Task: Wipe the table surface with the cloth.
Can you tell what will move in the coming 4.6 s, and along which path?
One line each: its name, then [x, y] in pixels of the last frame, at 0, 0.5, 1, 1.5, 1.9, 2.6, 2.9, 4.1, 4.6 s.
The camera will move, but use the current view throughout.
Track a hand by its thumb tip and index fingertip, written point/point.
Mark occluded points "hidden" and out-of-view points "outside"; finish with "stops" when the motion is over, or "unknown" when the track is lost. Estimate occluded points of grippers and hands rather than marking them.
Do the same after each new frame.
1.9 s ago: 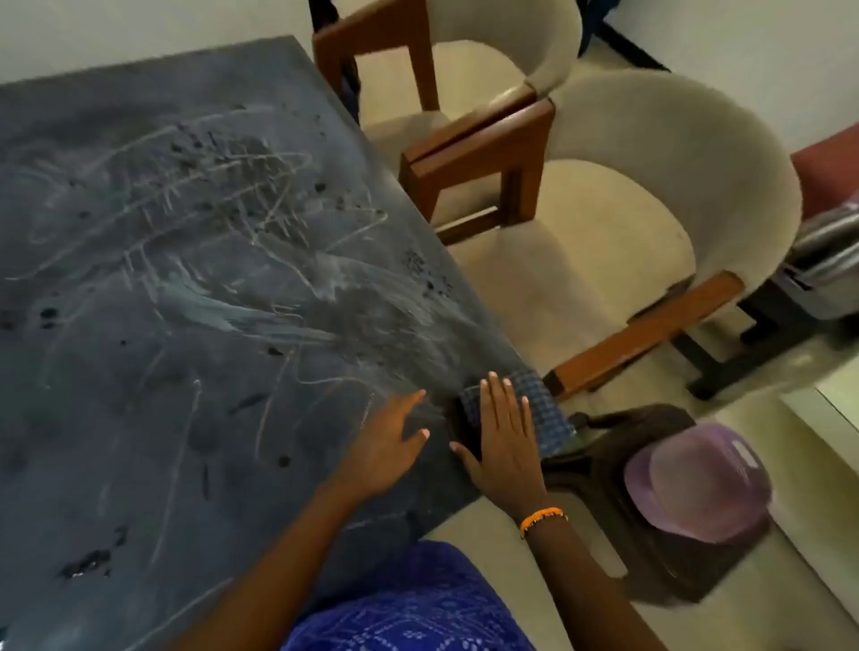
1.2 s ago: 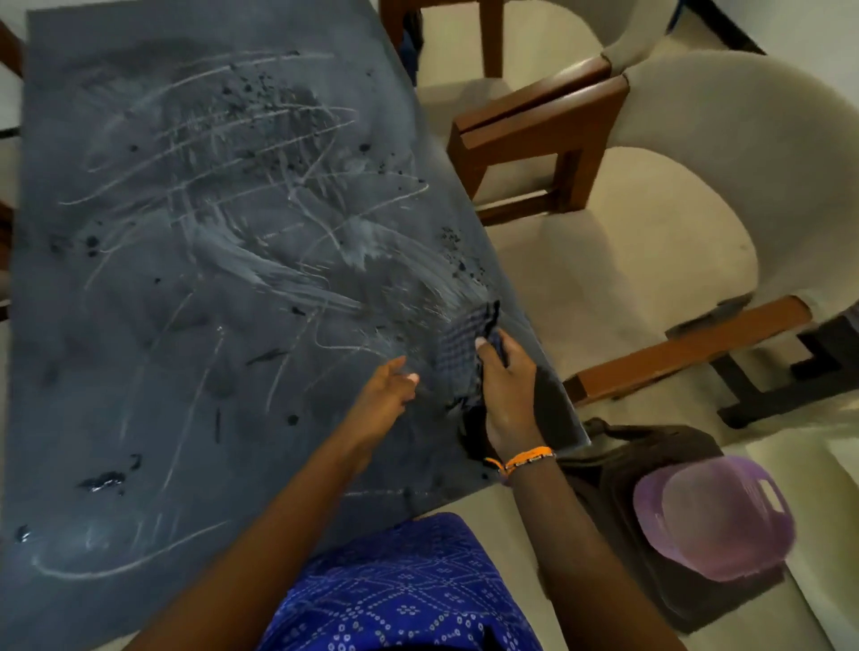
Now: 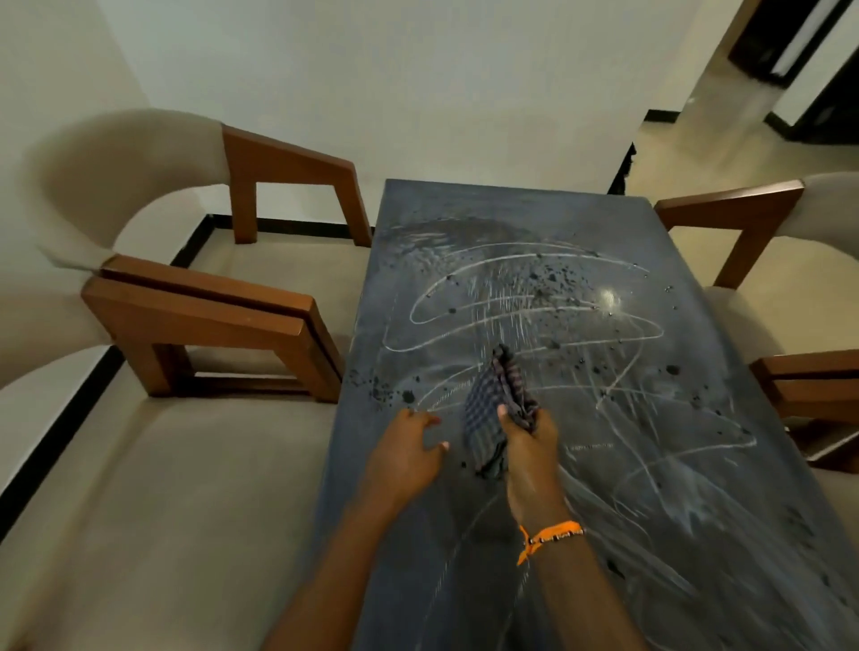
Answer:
blue checkered cloth: [494, 409] [473, 329] [371, 318] [533, 312] [373, 319] [408, 326] [398, 339] [611, 389] [479, 377]
left hand: [446, 437]/[438, 411] [403, 380]/[349, 340] [415, 391]/[355, 341] [417, 394]/[356, 342] [415, 395]/[355, 347] [411, 411]/[341, 365] [410, 428]/[340, 375] [470, 481]/[444, 408] [497, 464]/[455, 392]
right hand: [498, 407]/[499, 385] [446, 336]/[465, 305] [349, 332]/[346, 301] [504, 310]/[525, 289] [352, 337]/[351, 303] [380, 339]/[390, 305] [380, 359]/[381, 325] [588, 402]/[602, 369] [458, 399]/[459, 362]

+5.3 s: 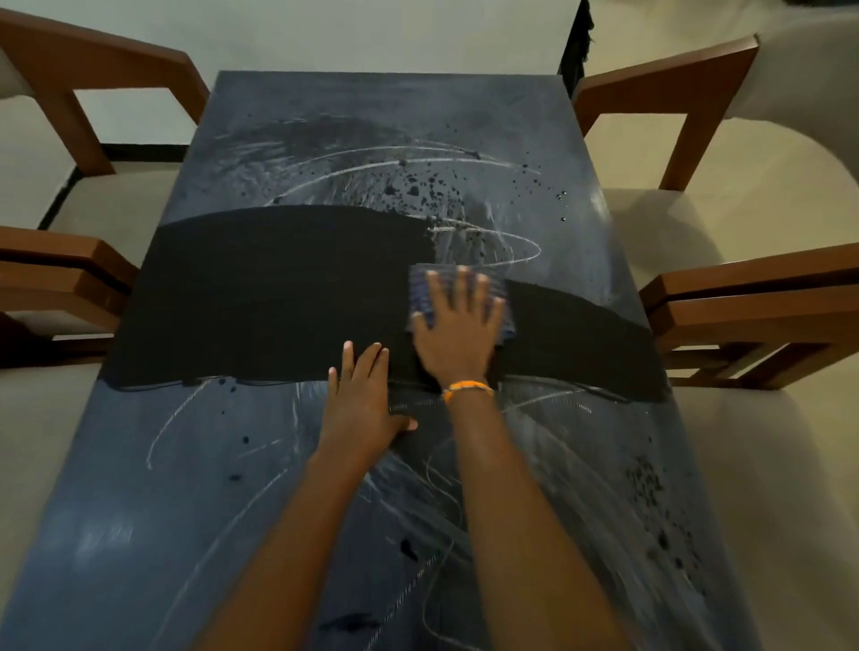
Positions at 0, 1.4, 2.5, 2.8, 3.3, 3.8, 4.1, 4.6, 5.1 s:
blue checkered cloth: [460, 303] [596, 236] [593, 388] [326, 397] [464, 378] [104, 403] [207, 407] [195, 440] [267, 482]
left hand: [415, 413]/[382, 339] [435, 393]/[410, 316] [405, 487]/[357, 400] [279, 521]/[219, 434] [228, 538]/[166, 449] [107, 575]/[11, 507] [118, 580]/[31, 513] [111, 604]/[14, 532] outside
right hand: [422, 313]/[438, 269] [562, 240]/[581, 208] [544, 396]/[574, 353] [281, 434]/[291, 376] [427, 395]/[462, 349] [58, 460]/[68, 395] [189, 443]/[186, 384] [141, 470]/[172, 408] [249, 521]/[254, 457]

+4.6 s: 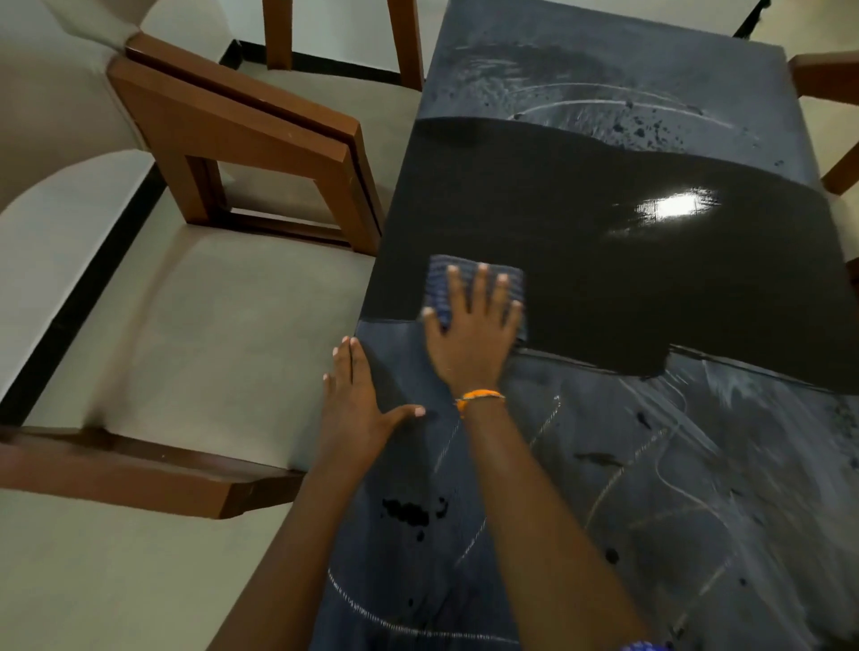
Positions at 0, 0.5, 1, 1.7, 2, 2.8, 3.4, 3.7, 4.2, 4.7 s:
blue checkered cloth: [475, 298] [533, 343] [424, 359] [674, 431] [515, 395] [838, 501] [822, 423] [830, 442] [730, 338] outside
left hand: [423, 400]/[350, 332] [402, 457]/[335, 389] [373, 490]/[316, 421] [475, 529]/[437, 432] [490, 525]/[448, 430] [668, 543]/[652, 446] [708, 531]/[677, 438] [696, 522]/[665, 432] [727, 524]/[699, 428] [777, 562]/[745, 465]
right hand: [431, 312]/[457, 269] [512, 370]/[522, 322] [376, 385]/[397, 330] [641, 446]/[676, 409] [467, 414]/[489, 365] [784, 484]/[834, 452] [776, 414]/[797, 378] [781, 412]/[828, 389] [695, 350]/[699, 307] [823, 407]/[845, 367]

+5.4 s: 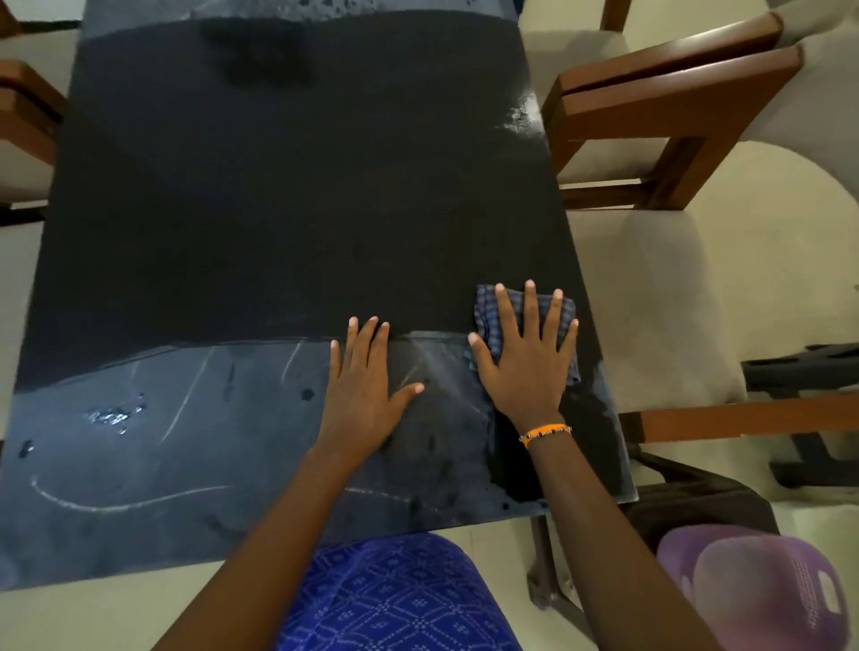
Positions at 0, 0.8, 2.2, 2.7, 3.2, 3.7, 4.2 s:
blue checkered cloth: [525, 332] [154, 301] [39, 424] [282, 384] [54, 443] [81, 280] [390, 294]
left hand: [420, 376]/[380, 317] [88, 452]/[23, 419] outside/[5, 481] outside/[14, 474] outside/[14, 478] [2, 469]/outside [72, 447]/[77, 414]
right hand: [475, 334]/[504, 289] [100, 324]/[111, 267] outside [244, 408]/[273, 351] [23, 489]/outside [43, 300]/[34, 250] [356, 293]/[379, 250]

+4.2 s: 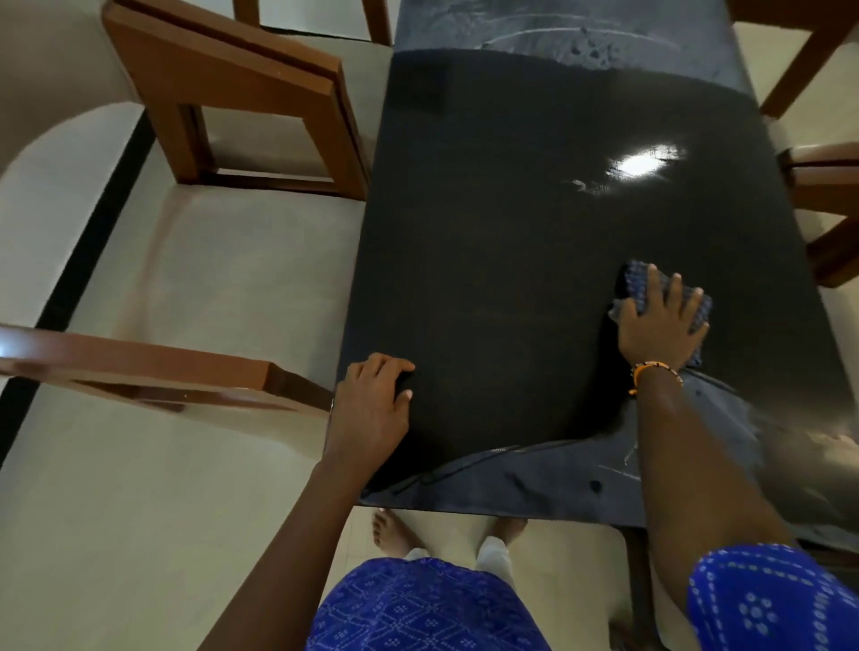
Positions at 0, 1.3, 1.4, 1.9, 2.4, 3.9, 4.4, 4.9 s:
blue checkered cloth: [662, 309] [815, 409] [847, 427] [606, 395] [812, 442] [474, 433] [347, 455] [550, 485]
left hand: [407, 387]/[408, 359] [632, 466]/[623, 408] [632, 474]/[623, 411] [608, 502]/[571, 411] [701, 536]/[703, 441] [404, 526]/[381, 449] [325, 558]/[277, 492] [470, 561]/[453, 486]
right hand: [626, 302]/[654, 269] [765, 410]/[796, 369] [795, 417]/[830, 381] [566, 414]/[576, 362] [763, 451]/[788, 403] [421, 449]/[446, 392] [291, 499]/[301, 437] [523, 522]/[516, 466]

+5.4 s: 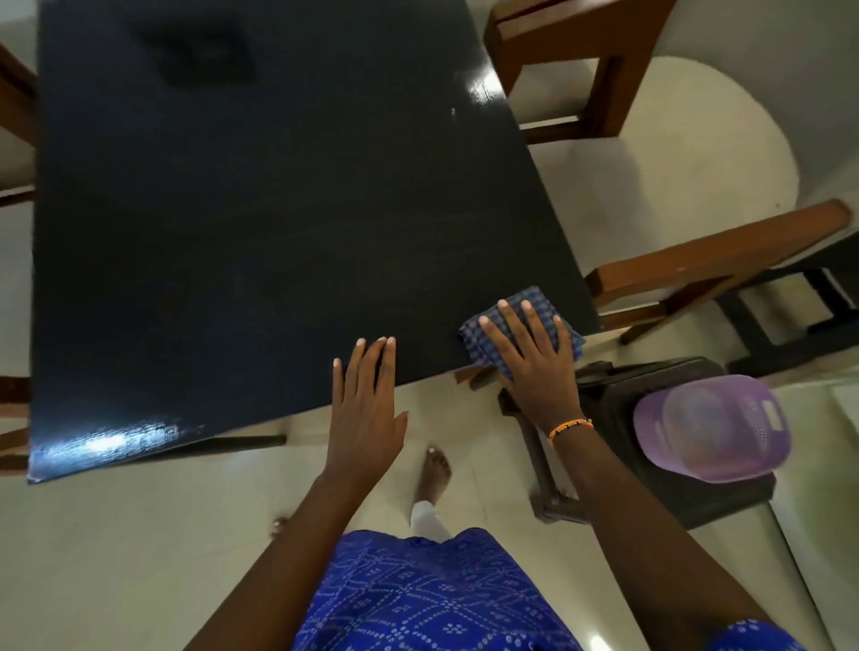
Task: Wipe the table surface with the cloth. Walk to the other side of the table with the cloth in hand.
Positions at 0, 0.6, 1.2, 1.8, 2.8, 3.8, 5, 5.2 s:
blue checkered cloth: [521, 334] [621, 310] [418, 339] [569, 302] [449, 268] [22, 472] outside outside
left hand: [405, 411]/[389, 340] [411, 379]/[397, 316] [333, 388]/[297, 329] [384, 380]/[365, 324] [241, 397]/[211, 351] outside outside outside
right hand: [497, 368]/[492, 314] [615, 323]/[624, 294] [384, 357]/[399, 306] [547, 317]/[568, 280] [442, 279]/[458, 246] outside outside outside

